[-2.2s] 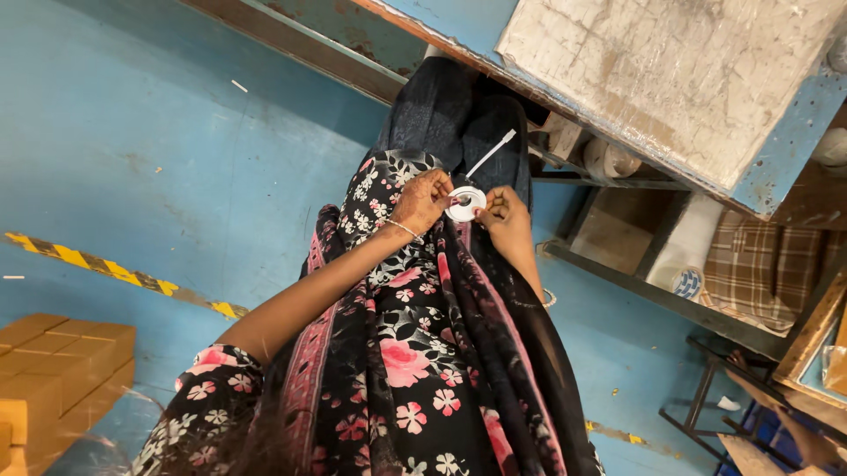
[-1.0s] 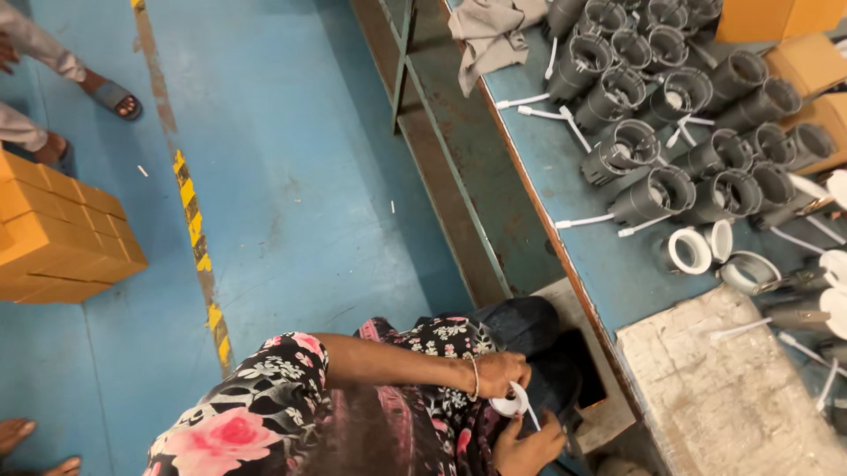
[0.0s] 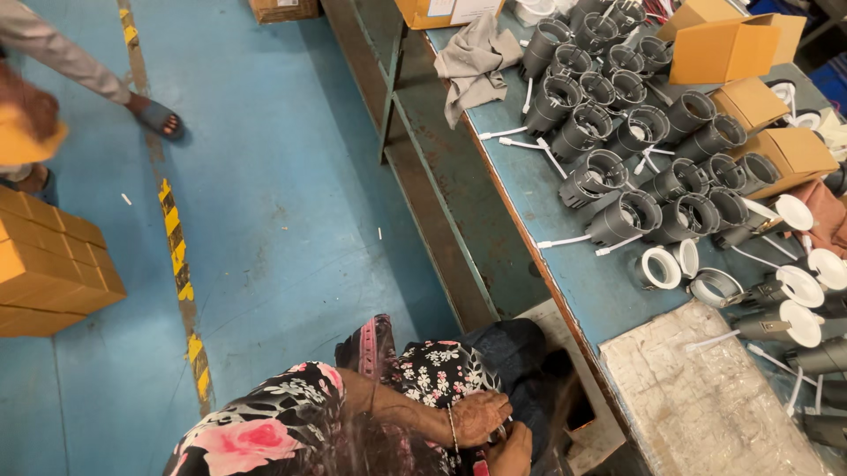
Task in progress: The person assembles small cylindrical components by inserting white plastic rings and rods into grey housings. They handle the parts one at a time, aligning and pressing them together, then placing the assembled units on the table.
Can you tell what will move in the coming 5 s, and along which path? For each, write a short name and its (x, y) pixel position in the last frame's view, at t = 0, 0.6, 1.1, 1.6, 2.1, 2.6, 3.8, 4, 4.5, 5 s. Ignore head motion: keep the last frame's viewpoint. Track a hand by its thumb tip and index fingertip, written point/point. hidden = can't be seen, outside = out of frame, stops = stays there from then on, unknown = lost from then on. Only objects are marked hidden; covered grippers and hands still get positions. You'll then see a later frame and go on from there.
grey cylindrical light with white reflector and trim: (500, 431) (505, 398) (484, 385) (481, 382) (480, 384) (480, 378) (476, 371) (474, 373) (481, 378) (480, 369)
left hand: (488, 429)/(497, 414) (497, 392)/(492, 378) (473, 376)/(481, 370) (477, 380)/(482, 374) (468, 384)/(484, 373) (475, 386)/(481, 369) (479, 367)/(486, 362) (477, 372)/(480, 363) (477, 372)/(489, 366) (476, 354)/(482, 353)
right hand: (490, 437)/(505, 429) (504, 413)/(505, 415) (478, 396)/(490, 397) (489, 384)/(497, 380) (490, 389)/(496, 382) (491, 379)/(497, 373) (480, 380)/(491, 376) (481, 378)/(491, 373) (487, 385)/(492, 375) (483, 381)/(497, 382)

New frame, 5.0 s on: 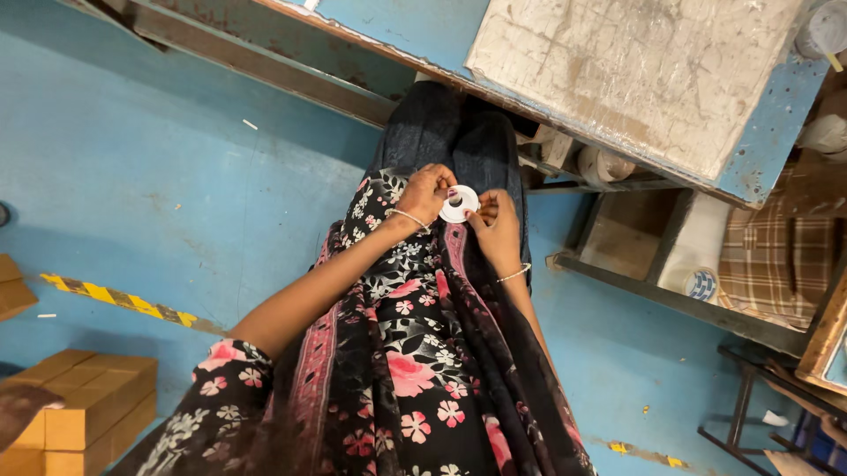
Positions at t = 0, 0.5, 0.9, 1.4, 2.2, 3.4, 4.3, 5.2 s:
grey cylindrical light with white reflector and trim: (458, 204) (460, 210) (453, 205) (455, 219) (459, 213) (496, 241) hidden outside
left hand: (446, 190)/(449, 186) (452, 204)/(441, 195) (447, 213)/(436, 211) (448, 203)/(451, 204) (455, 193)/(461, 193) (505, 263)/(515, 203) (543, 25)/outside (538, 21)/(542, 3)
right hand: (467, 213)/(481, 202) (471, 201)/(475, 190) (468, 213)/(478, 204) (465, 218)/(470, 209) (470, 211)/(475, 203) (521, 232)/(524, 249) (760, 26)/outside outside

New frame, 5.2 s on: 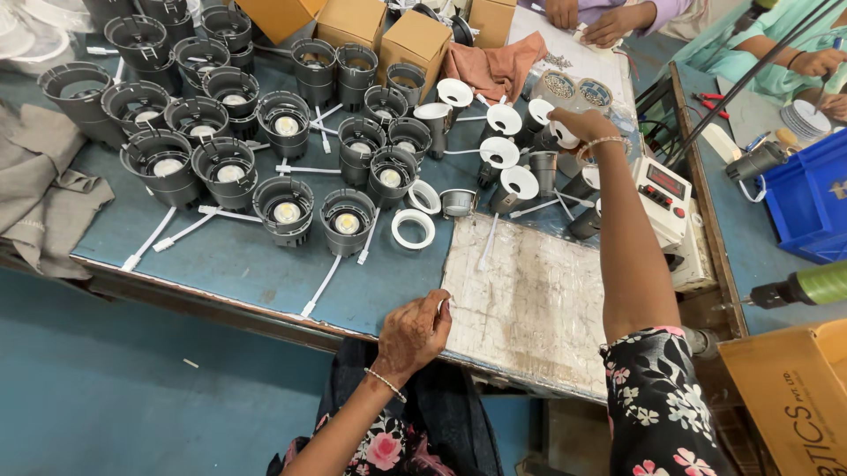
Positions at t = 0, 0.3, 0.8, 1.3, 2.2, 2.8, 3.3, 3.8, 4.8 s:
grey cylindrical light with white reflector and trim: (560, 136) (566, 154) (563, 156) (538, 158) (527, 203) (527, 203) (527, 203) (527, 203) hidden
grey cylindrical housing with white reflector and cable: (543, 172) (543, 172) (543, 172) (543, 172) (578, 209) hidden outside outside outside
white plastic trim ring: (412, 230) (412, 230) (412, 230) (412, 230) (412, 230) (443, 314) (465, 391) (464, 415) (471, 424)
left hand: (445, 306)/(445, 297) (445, 306)/(446, 298) (444, 308)/(444, 298) (445, 304)/(444, 295) (448, 271)/(403, 232) (469, 358)/(429, 304) (485, 446)/(472, 370) outside/(481, 395) outside/(482, 396)
right hand: (550, 117)/(568, 140) (556, 131)/(571, 149) (554, 125)/(558, 148) (522, 146)/(540, 160) (559, 193)/(582, 184) (600, 399)/(679, 415) (511, 459)/(533, 412) outside/(525, 422) outside/(488, 421)

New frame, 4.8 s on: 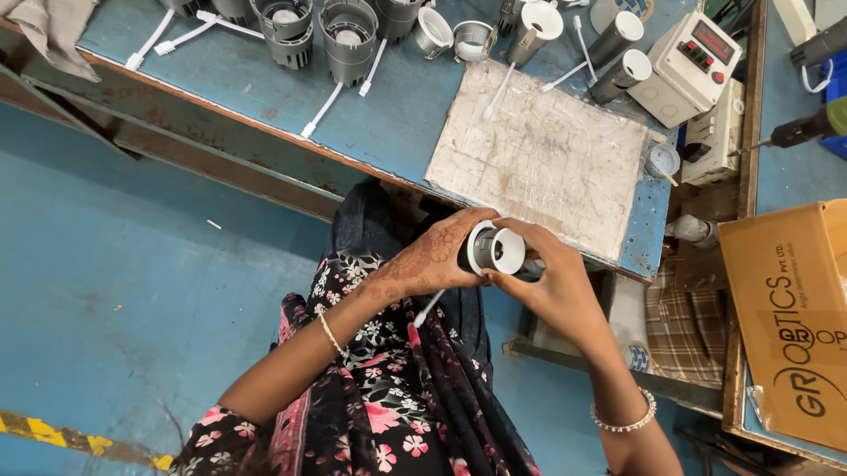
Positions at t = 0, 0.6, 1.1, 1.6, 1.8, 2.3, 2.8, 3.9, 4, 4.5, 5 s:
grey cylindrical housing with white reflector and cable: (500, 250) (492, 252) (471, 259) (459, 261) (458, 263) (458, 265) (459, 267) (480, 291) (481, 292) (482, 300) (482, 300)
white plastic trim ring: (480, 249) (480, 252) (462, 259) (451, 263) (450, 265) (451, 268) (452, 271) (467, 291) (468, 293) (469, 301) (468, 301)
left hand: (493, 284)/(495, 212) (490, 292)/(497, 220) (466, 293)/(475, 229) (448, 281)/(452, 237) (449, 283)/(453, 239) (449, 285)/(451, 239) (449, 287)/(451, 243) (472, 318)/(473, 251) (475, 321)/(475, 252) (476, 331)/(475, 260) (474, 331)/(475, 257)
right hand: (490, 278)/(499, 225) (479, 281)/(492, 231) (479, 263)/(482, 256) (471, 256)/(474, 266) (484, 250)/(468, 265) (474, 256)/(470, 270) (489, 251)/(466, 269) (498, 287)/(490, 299) (499, 287)/(491, 301) (506, 296)/(497, 312) (500, 294)/(492, 310)

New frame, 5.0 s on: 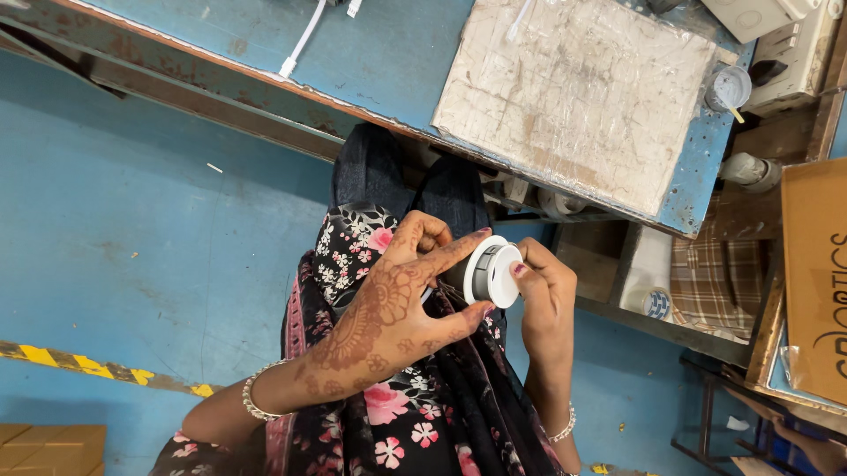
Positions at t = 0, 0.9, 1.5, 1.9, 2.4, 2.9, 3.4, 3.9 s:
grey cylindrical housing with white reflector and cable: (498, 274) (453, 228) (449, 228) (455, 228) (425, 236) (426, 247) (432, 239) (436, 256)
white plastic trim ring: (482, 271) (453, 227) (449, 226) (455, 226) (426, 233) (426, 243) (427, 237) (434, 254)
left hand: (488, 319)/(492, 230) (440, 238)/(442, 206) (440, 232)/(429, 213) (449, 230)/(439, 213) (421, 238)/(420, 214) (418, 253)/(419, 231) (417, 235)/(425, 223) (426, 241)/(432, 234)
right hand: (520, 266)/(509, 283) (465, 243)/(472, 238) (455, 244)/(465, 237) (460, 242)/(466, 233) (425, 253)/(429, 243) (435, 255)/(442, 234) (423, 255)/(444, 226) (447, 251)/(448, 239)

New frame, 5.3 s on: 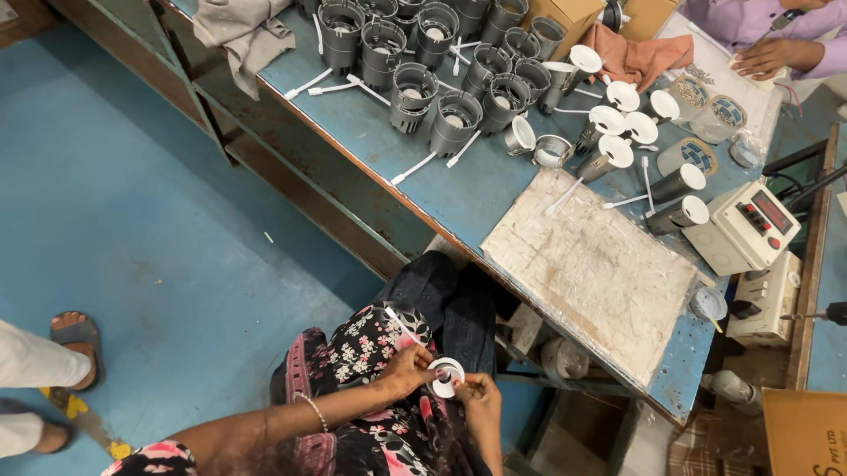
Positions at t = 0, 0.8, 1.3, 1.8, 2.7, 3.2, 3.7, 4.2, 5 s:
left hand: (442, 375)/(432, 359) (434, 371)/(427, 360) (432, 375)/(429, 361) (432, 373)/(428, 360) (434, 360)/(439, 350) (433, 362)/(443, 348) (433, 363)/(447, 346) (430, 357)/(444, 348) (443, 366)/(447, 354)
right hand: (456, 382)/(462, 379) (444, 390)/(454, 382) (439, 388)/(455, 378) (441, 385)/(453, 383) (447, 370)/(456, 366) (443, 370)/(451, 365) (447, 371)/(451, 366) stops

